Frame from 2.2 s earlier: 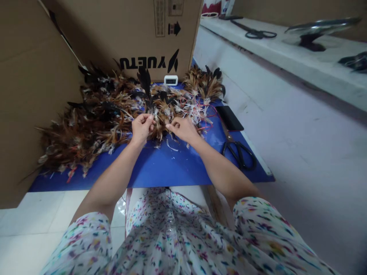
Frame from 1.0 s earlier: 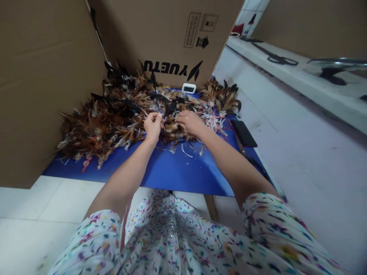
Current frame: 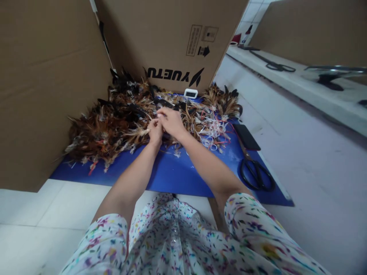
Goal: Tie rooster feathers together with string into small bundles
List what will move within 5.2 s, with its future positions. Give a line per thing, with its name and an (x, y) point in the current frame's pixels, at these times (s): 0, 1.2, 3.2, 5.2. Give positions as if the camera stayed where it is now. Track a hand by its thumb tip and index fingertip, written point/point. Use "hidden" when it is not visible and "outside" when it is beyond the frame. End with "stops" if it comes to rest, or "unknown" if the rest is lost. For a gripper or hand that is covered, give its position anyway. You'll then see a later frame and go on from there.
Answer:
bunch of black feathers: hidden (141, 98) hidden (183, 103)
tan feather tuft: hidden (137, 133) hidden (143, 138)
right hand: (159, 116)/(155, 116) (170, 122)/(171, 122) (162, 120)/(159, 120) unknown

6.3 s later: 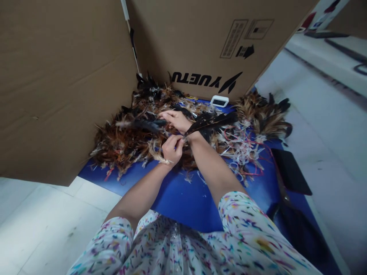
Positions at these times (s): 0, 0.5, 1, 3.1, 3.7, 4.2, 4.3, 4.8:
bunch of black feathers: (208, 122) (209, 123) (182, 105) (154, 110) (174, 113) (176, 114) (177, 115) (171, 114)
tan feather tuft: (157, 156) (158, 156) (153, 153) (148, 153) stops
left hand: (184, 139)/(185, 140) (182, 138)/(184, 138) (171, 131)/(172, 133) (165, 126)/(165, 131) (181, 131)/(176, 135) (182, 132)/(177, 136) (182, 132)/(178, 136) (177, 131)/(174, 135)
right hand: (162, 116)/(158, 117) (152, 133)/(149, 131) (167, 119)/(167, 120) unknown

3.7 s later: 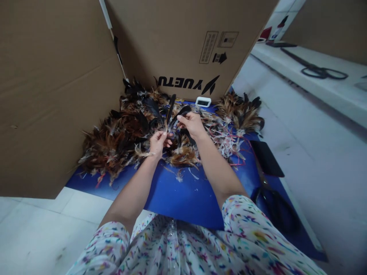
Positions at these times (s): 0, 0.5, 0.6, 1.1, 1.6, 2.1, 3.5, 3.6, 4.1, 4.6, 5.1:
bunch of black feathers: (162, 115) (164, 116) (165, 116) (159, 115) (164, 114) (171, 115) (163, 116) (163, 116) (161, 114) (159, 114) (156, 121)
left hand: (169, 131)/(166, 135) (171, 132)/(167, 136) (171, 132)/(167, 136) (167, 131)/(164, 135) (169, 130)/(166, 135) (175, 135)/(173, 139) (167, 131)/(167, 137) stops
right hand: (174, 115)/(179, 119) (174, 117)/(179, 120) (174, 117)/(179, 120) (175, 121)/(180, 120) (166, 129)/(173, 131) (165, 132)/(174, 133) (199, 117)/(195, 118) (201, 114)/(196, 113) (211, 103)/(205, 102) (209, 107)/(203, 106) (203, 125)/(196, 125)

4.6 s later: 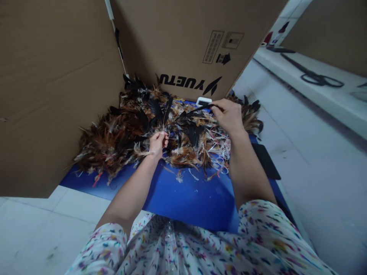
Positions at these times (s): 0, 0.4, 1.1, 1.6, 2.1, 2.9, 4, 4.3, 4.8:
bunch of black feathers: (161, 112) (157, 119) (163, 123) (164, 124) (163, 114) (171, 112) (179, 115) (186, 117) (189, 118)
tan feather tuft: (140, 152) (140, 153) (141, 151) (141, 151) (142, 151) (148, 153) (148, 153) (149, 154) (151, 155)
left hand: (165, 131)/(166, 135) (164, 133)/(166, 135) (165, 132)/(166, 134) (168, 133)/(168, 135) (171, 131)/(169, 137) (166, 131)/(169, 136) (174, 131)/(170, 138) (177, 133)/(173, 141) (182, 136)/(177, 145)
right hand: (212, 107)/(205, 106) (204, 126)/(198, 125) (208, 133)/(203, 135) (209, 133)/(205, 137) unknown

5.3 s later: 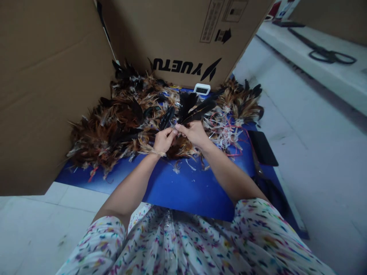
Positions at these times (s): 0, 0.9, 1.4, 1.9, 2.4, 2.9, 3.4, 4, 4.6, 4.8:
bunch of black feathers: (191, 109) (192, 107) (145, 96) (142, 96) (161, 97) (154, 97) (157, 98) (186, 105) (215, 129) (209, 123)
tan feather tuft: (147, 150) (144, 146) (137, 145) (137, 145) (139, 144) (138, 145) (139, 144) (145, 150) (161, 155) (158, 154)
short white string: hidden hidden hidden hidden hidden (168, 138) (177, 142) (196, 149) stops
left hand: (180, 130)/(178, 137) (181, 131)/(180, 138) (152, 114)/(155, 123) (152, 115)/(155, 124) (164, 119)/(164, 125) (158, 119)/(160, 123) (160, 119)/(162, 124) (178, 125)/(177, 133) (202, 147)/(197, 154) (198, 142)/(195, 150)
right hand: (173, 125)/(180, 134) (173, 128)/(181, 135) (163, 127)/(165, 130) (166, 124)/(168, 127) (163, 127)/(170, 130) (167, 140)/(169, 140) (178, 142)/(179, 142) (196, 151)/(198, 150) (196, 146)/(202, 150) (198, 147)/(202, 150)

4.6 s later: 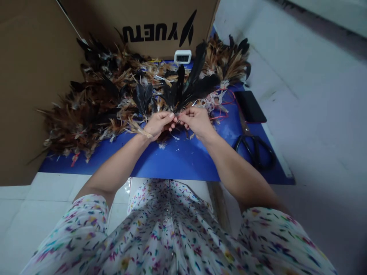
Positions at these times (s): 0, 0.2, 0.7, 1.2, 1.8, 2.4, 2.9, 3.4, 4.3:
bunch of black feathers: (188, 89) (181, 83) (186, 86) (181, 84) (172, 82) (189, 93) (197, 96) (194, 96) (193, 94)
tan feather tuft: (136, 128) (135, 128) (138, 128) (137, 129) (137, 129) (139, 131) (139, 134) (144, 136) (149, 164)
left hand: (178, 111)/(176, 121) (174, 108)/(173, 118) (177, 113)/(177, 122) (175, 112)/(175, 120) (168, 109)/(171, 115) (177, 114)/(176, 123) (185, 123)/(183, 125) (180, 119)/(181, 123) (181, 121)/(177, 129)
right hand: (175, 114)/(181, 117) (176, 114)/(180, 117) (179, 111)/(184, 123) (178, 106)/(185, 122) (179, 106)/(178, 114) (175, 114)/(180, 117) (179, 107)/(192, 114) (177, 111)/(185, 117) (171, 116)/(183, 122)

